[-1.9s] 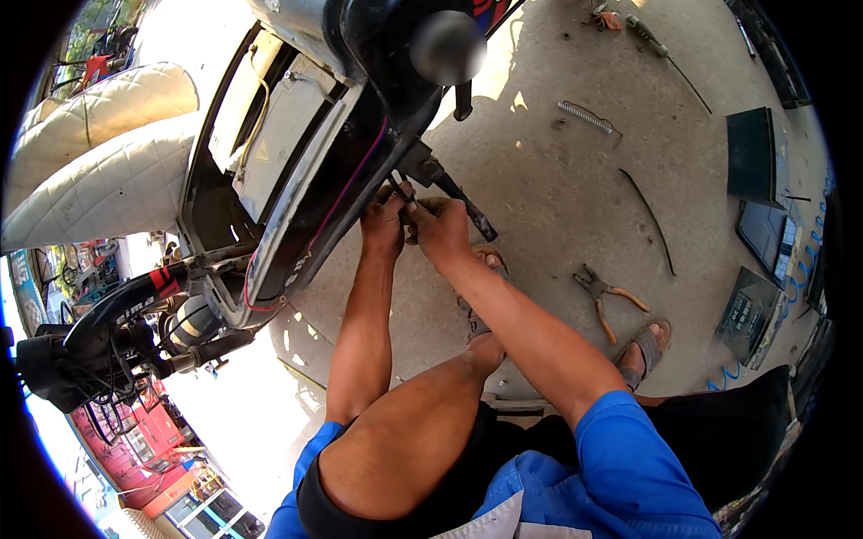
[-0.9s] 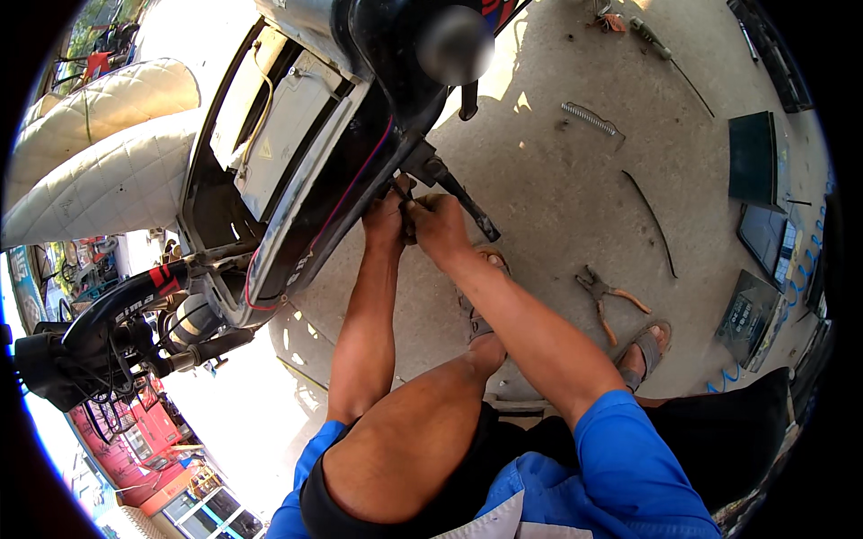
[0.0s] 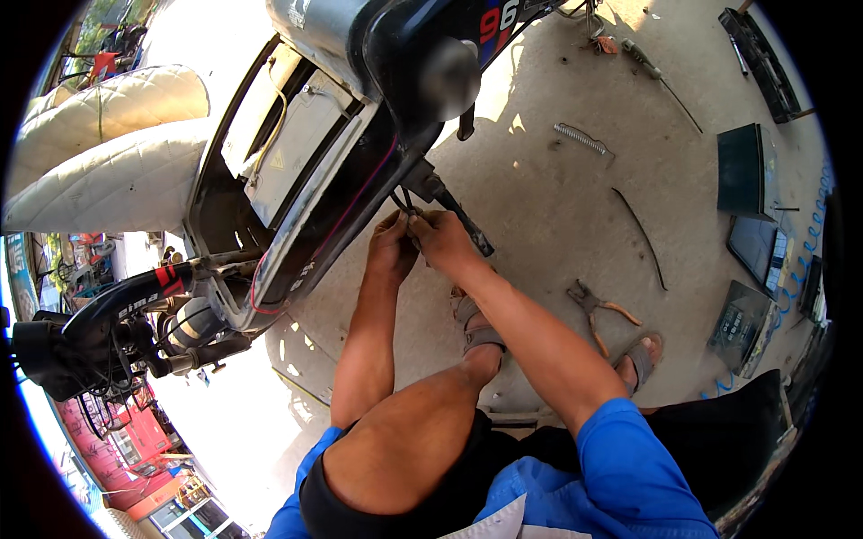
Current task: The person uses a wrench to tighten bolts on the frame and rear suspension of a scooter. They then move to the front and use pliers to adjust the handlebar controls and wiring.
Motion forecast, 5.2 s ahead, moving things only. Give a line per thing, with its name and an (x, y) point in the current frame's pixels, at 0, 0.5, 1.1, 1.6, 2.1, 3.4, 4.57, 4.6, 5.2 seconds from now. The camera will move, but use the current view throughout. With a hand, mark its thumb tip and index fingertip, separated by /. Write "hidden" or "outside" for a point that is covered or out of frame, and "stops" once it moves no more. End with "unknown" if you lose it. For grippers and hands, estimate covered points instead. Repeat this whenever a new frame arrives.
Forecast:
orange-handled pliers: (593, 306) (593, 306) (593, 306) (596, 306) (549, 305) (440, 260) (452, 277) (451, 279) (450, 308)
black brake cable: (403, 206) (401, 203) (403, 199) (398, 200) (401, 196) (402, 199) (400, 203) (400, 204) (403, 233)
left hand: (401, 211)/(415, 209) (396, 203)/(409, 203) (403, 204)/(410, 196) (394, 201)/(407, 196) (399, 201)/(410, 194) (398, 196)/(414, 203) (395, 197)/(411, 208) (394, 197)/(412, 211) (384, 178)/(400, 189)
right hand: (414, 218)/(415, 238) (411, 222)/(416, 233) (495, 302)/(503, 300) (590, 330)/(588, 328) (551, 326)/(563, 301) (447, 288)/(451, 275) (444, 307)/(445, 292) (445, 311)/(446, 296) (444, 340)/(445, 326)

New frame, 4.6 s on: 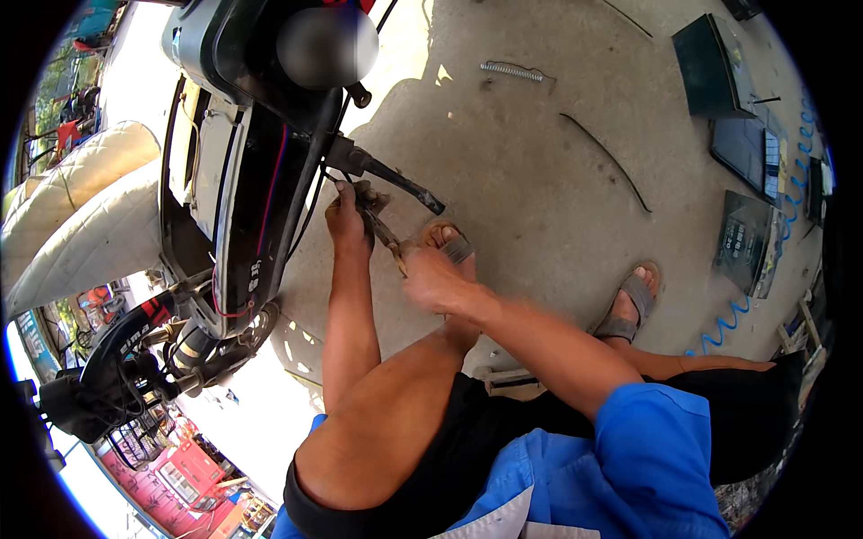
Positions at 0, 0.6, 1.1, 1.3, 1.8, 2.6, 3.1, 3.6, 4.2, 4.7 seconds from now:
orange-handled pliers: (394, 245) (394, 274) (403, 271) (400, 274) (402, 277) (393, 283) (394, 279) (399, 276) (446, 261) (530, 237)
black brake cable: (344, 183) (347, 212) (353, 212) (351, 213) (351, 209) (348, 213) (344, 214) (340, 230) (338, 236) (319, 239)
left hand: (338, 179)/(359, 187) (325, 163)/(343, 169) (325, 165)/(338, 170) (323, 164)/(335, 169) (323, 171)/(339, 175) (321, 164)/(331, 171) (326, 161)/(332, 165) (335, 169)/(346, 168) (338, 156)/(350, 163) (309, 194)/(317, 188)
right hand: (412, 278)/(412, 263) (413, 307)/(414, 293) (427, 303)/(427, 290) (423, 310)/(422, 296) (419, 309)/(418, 294) (415, 321)/(413, 303) (420, 319)/(419, 302) (427, 304)/(425, 291) (473, 281)/(475, 273) (529, 246)/(534, 244)

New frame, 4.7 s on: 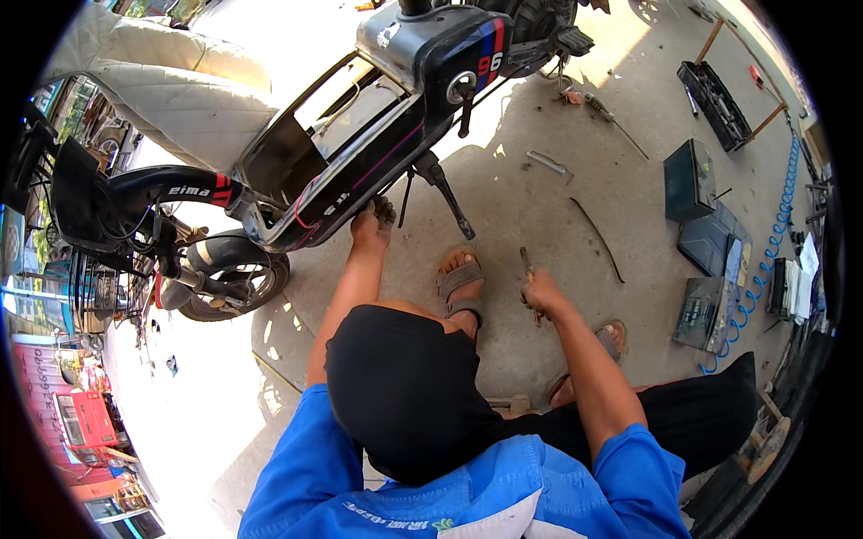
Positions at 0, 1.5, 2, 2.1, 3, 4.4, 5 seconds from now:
left hand: (369, 197)/(377, 195) (361, 233)/(369, 227) (387, 273)/(393, 264) (347, 284)/(347, 262) unknown
right hand: (526, 288)/(529, 290) (537, 298)/(546, 295) (530, 282)/(546, 266) (512, 272)/(530, 256) (359, 300)/(370, 297) (353, 295)/(359, 297) (355, 293)/(362, 297)

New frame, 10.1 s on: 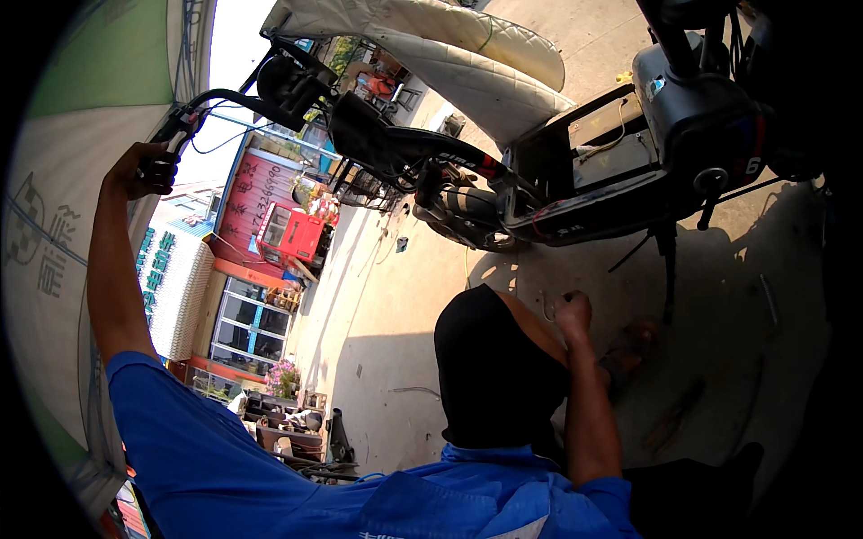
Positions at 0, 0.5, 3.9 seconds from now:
left hand: (163, 142)/(172, 160) (162, 143)/(171, 161) (275, 125)/(261, 108)
right hand: (557, 298)/(563, 301) (553, 296)/(564, 299) (674, 332)/(682, 339)

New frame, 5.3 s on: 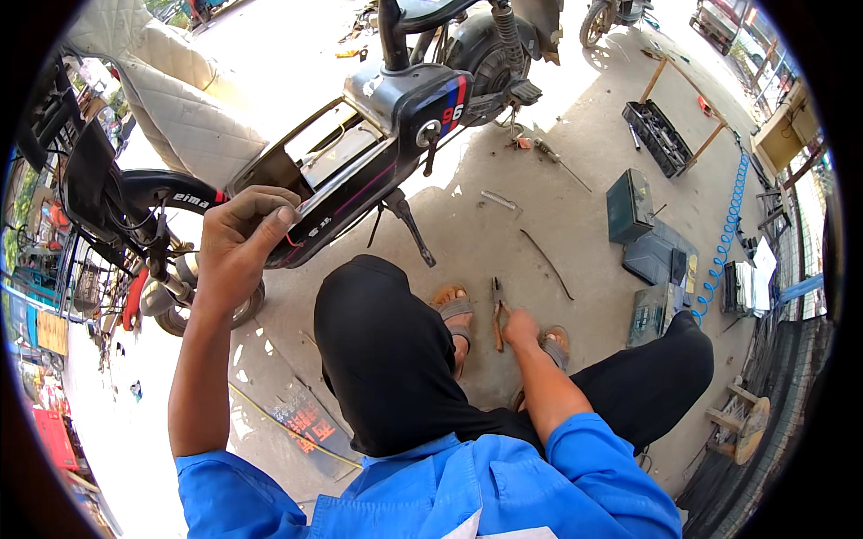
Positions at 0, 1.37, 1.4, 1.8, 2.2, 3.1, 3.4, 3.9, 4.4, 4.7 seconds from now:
orange-handled pliers: (500, 307) (652, 137) (645, 129) (585, 113) (568, 105) (530, 112) (530, 105) (549, 112) (591, 80) (573, 70)
left hand: (289, 209)/(296, 210) (534, 191)/(520, 186) (535, 188)/(521, 184) (527, 149)/(524, 155) (518, 136)/(519, 140) (496, 120)/(492, 119) (503, 117)/(496, 111) (498, 117)/(490, 117) (514, 124)/(505, 120) (511, 125)/(505, 124)
right hand: (508, 323)/(518, 318) (665, 137)/(675, 139) (657, 132)/(666, 134) (594, 119)/(600, 125) (576, 106)/(572, 116) (542, 120)/(538, 123) (537, 113)/(532, 118) (560, 115)/(565, 117) (609, 82)/(611, 85) (592, 72)/(597, 77)

